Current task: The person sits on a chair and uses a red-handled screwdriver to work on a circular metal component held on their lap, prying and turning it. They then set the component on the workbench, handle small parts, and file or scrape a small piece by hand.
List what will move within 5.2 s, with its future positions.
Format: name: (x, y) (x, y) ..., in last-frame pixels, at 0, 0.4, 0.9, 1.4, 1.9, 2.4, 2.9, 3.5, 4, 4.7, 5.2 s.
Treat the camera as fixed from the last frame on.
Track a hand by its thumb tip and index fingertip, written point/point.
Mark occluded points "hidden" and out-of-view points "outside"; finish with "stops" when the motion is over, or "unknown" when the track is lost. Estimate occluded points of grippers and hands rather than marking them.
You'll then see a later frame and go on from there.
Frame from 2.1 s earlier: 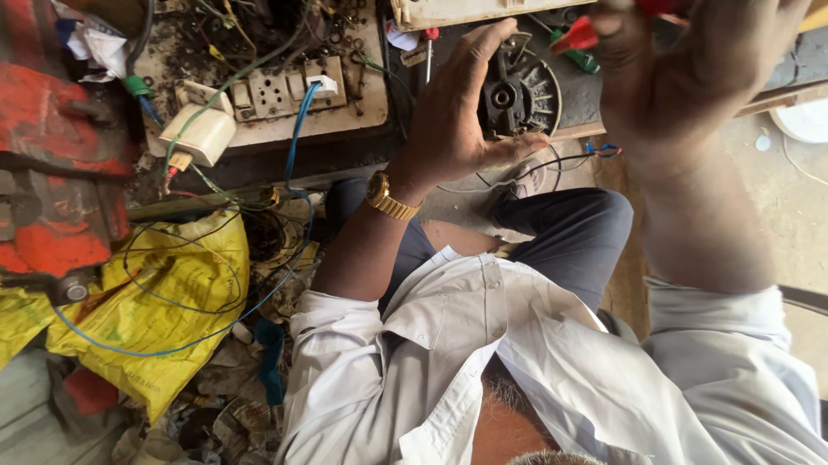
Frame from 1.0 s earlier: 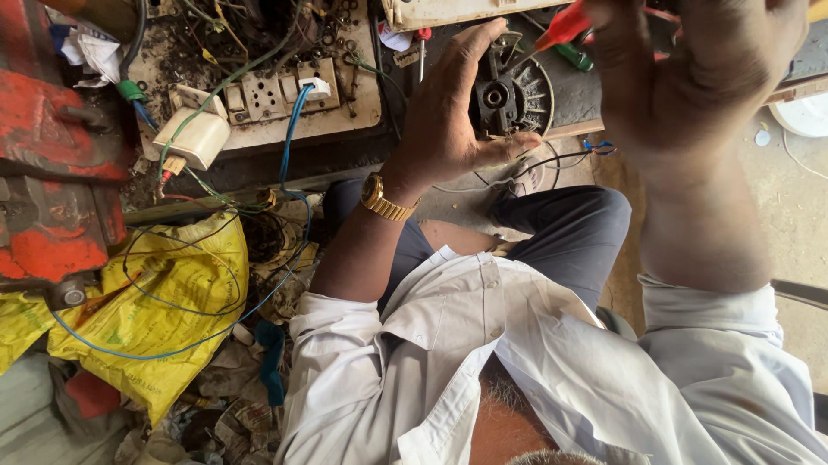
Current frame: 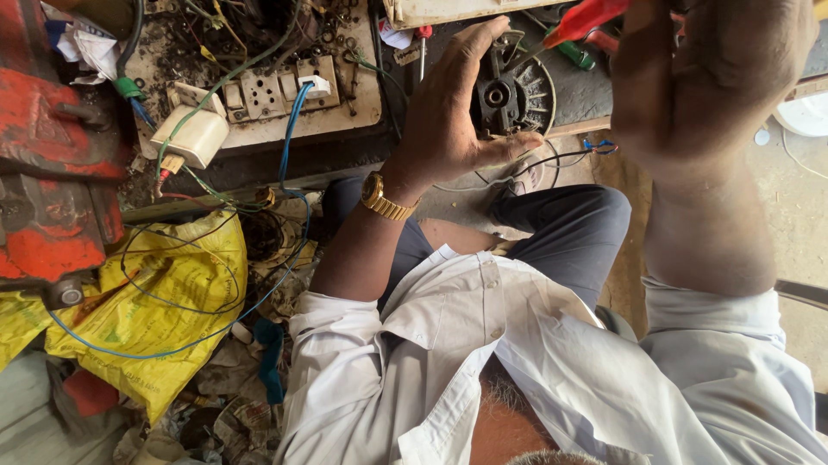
red-handled screwdriver: (585, 18) (588, 17) (593, 20) (598, 21) (601, 22) (605, 28) (607, 27) (622, 31) (624, 27) (617, 39) (674, 43)
right hand: (641, 21)/(670, 0) (651, 16)/outside (648, 7)/outside (663, 15)/outside (653, 29)/outside (664, 34)/outside (637, 38)/outside (689, 30)/outside (686, 35)/outside (658, 46)/outside (764, 45)/(750, 22)

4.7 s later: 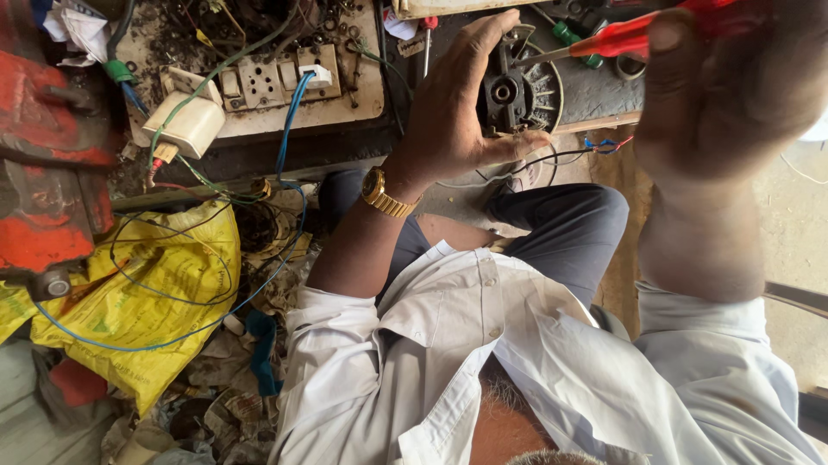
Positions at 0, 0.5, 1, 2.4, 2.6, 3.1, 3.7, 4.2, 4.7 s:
red-handled screwdriver: (626, 37) (682, 44) (663, 67) (653, 87) (654, 88) (675, 164) (658, 162) (661, 161) (668, 157)
round metal motor assembly with black bracket: (516, 90) (516, 88) (509, 91) (499, 91) (506, 95) (514, 104) stops
left hand: (546, 144)/(509, 15) (547, 141)/(510, 14) (534, 141)/(498, 18) (521, 143)/(487, 17) (530, 149)/(497, 24) (541, 163)/(513, 37) (545, 169)/(514, 41) stops
right hand: (667, 45)/outside (773, 48)/(761, 25) (729, 64)/(776, 46) (634, 83)/(711, 35) (637, 89)/(725, 32) (663, 172)/(810, 148) (651, 174)/(822, 144) (657, 174)/(788, 121) (653, 177)/(699, 133)

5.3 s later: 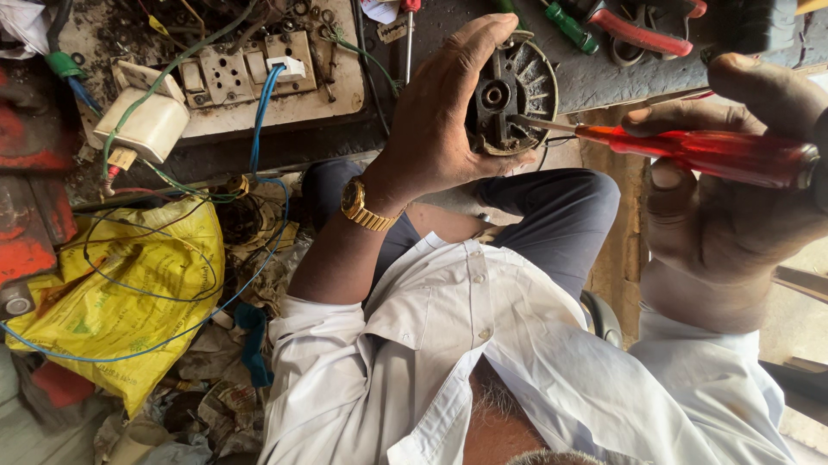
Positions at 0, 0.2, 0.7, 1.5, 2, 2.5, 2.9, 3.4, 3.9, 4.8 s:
red-handled screwdriver: (673, 146) (673, 146) (638, 143) (610, 103) (642, 153) (587, 95) (598, 83) (637, 74) (656, 87) (655, 146)
round metal motor assembly with black bracket: (507, 94) (507, 94) (506, 90) (514, 103) (519, 108) (509, 95) (515, 83) (517, 87) (516, 91) (514, 99)
left hand: (538, 159)/(502, 27) (538, 158)/(502, 25) (536, 152)/(499, 20) (544, 172)/(511, 32) (555, 175)/(521, 42) (536, 154)/(500, 22) (547, 140)/(513, 7) (550, 144)/(519, 9) (549, 152)/(517, 16) (552, 164)/(516, 25)
right hand: (669, 153)/(774, 92) (670, 154)/(784, 99) (628, 172)/(748, 116) (640, 180)/(740, 190) (677, 201)/(757, 202) (637, 101)/(693, 76) (658, 100)/(675, 47) (653, 131)/(691, 36) (685, 139)/(724, 40) (738, 188)/(728, 153)

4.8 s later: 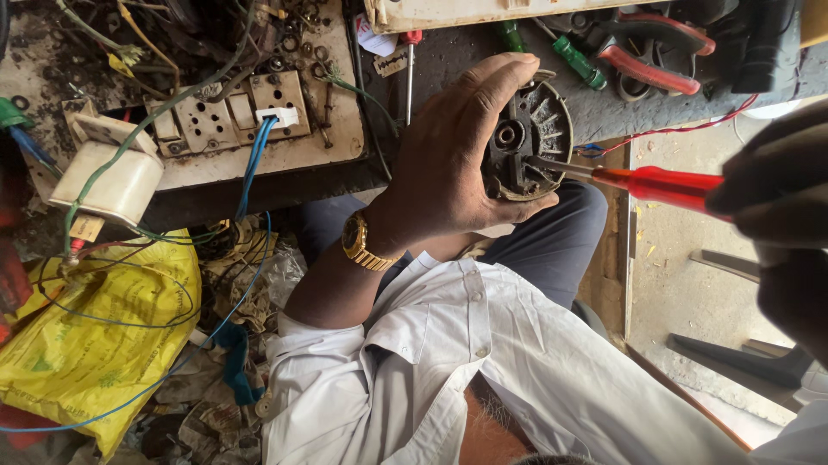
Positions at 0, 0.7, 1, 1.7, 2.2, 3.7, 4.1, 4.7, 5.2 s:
red-handled screwdriver: (660, 185) (685, 183) (688, 172) (698, 179) (730, 150) (629, 27) stops
round metal motor assembly with black bracket: (520, 137) (521, 135) (520, 135) (508, 128) (506, 106) (495, 130) (491, 135) (483, 127) (493, 131)
left hand: (556, 200)/(526, 65) (558, 198)/(520, 67) (557, 198)/(527, 59) (537, 186)/(509, 53) (533, 160)/(511, 27) (516, 193)/(519, 58) (506, 190)/(523, 52) (496, 182)/(513, 55) (511, 194)/(529, 62)
right hand: (732, 219)/(725, 187) (754, 216)/(761, 184) (751, 195)/(777, 154) (702, 190)/(715, 140) (709, 165)/(767, 117) (531, 152)/(552, 120) (497, 162)/(500, 142) (495, 156)/(499, 139) (502, 163)/(511, 144)

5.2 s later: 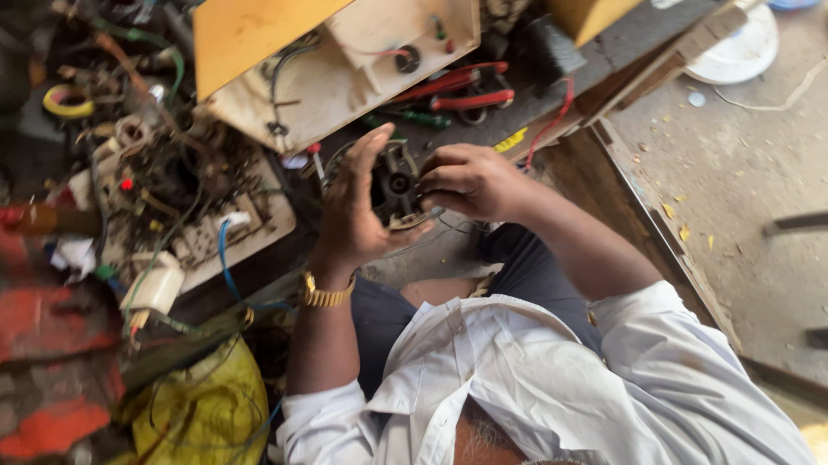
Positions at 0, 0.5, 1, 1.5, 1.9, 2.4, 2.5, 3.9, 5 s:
left hand: (436, 223)/(380, 133) (452, 220)/(394, 134) stops
right hand: (429, 205)/(424, 189) (449, 198)/(441, 183) (445, 202)/(435, 191) (456, 210)/(426, 197) stops

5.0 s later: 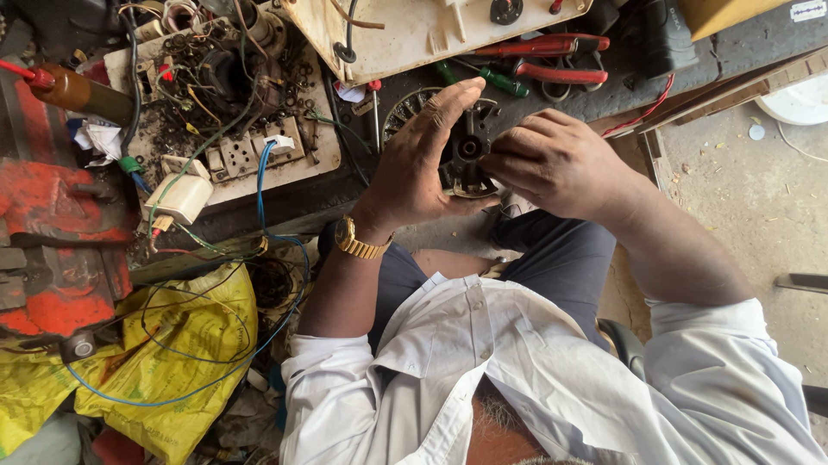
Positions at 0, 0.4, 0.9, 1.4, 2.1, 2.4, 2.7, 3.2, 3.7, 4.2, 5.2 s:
round metal motor assembly with black bracket: (459, 145) (459, 143) (459, 144) (462, 143) (458, 144) (457, 144) (457, 145) (456, 144) (455, 144) (458, 143) (446, 118)
left hand: (503, 199)/(470, 90) (504, 200)/(472, 88) (505, 199)/(473, 87) (507, 197)/(477, 89) (503, 201)/(469, 89) (500, 198)/(468, 90) (498, 197)/(467, 90) (496, 198)/(465, 90) (497, 202)/(465, 92) (500, 198)/(467, 90) (469, 123)/(415, 53)
right hand: (508, 183)/(481, 166) (514, 185)/(482, 167) (512, 188)/(482, 172) (498, 180)/(482, 156) (493, 180)/(476, 158) (493, 184)/(475, 165) (492, 186)/(474, 162) (491, 192)/(474, 165) (490, 182)/(480, 157) (492, 181)/(482, 154) (467, 122)/(470, 113)

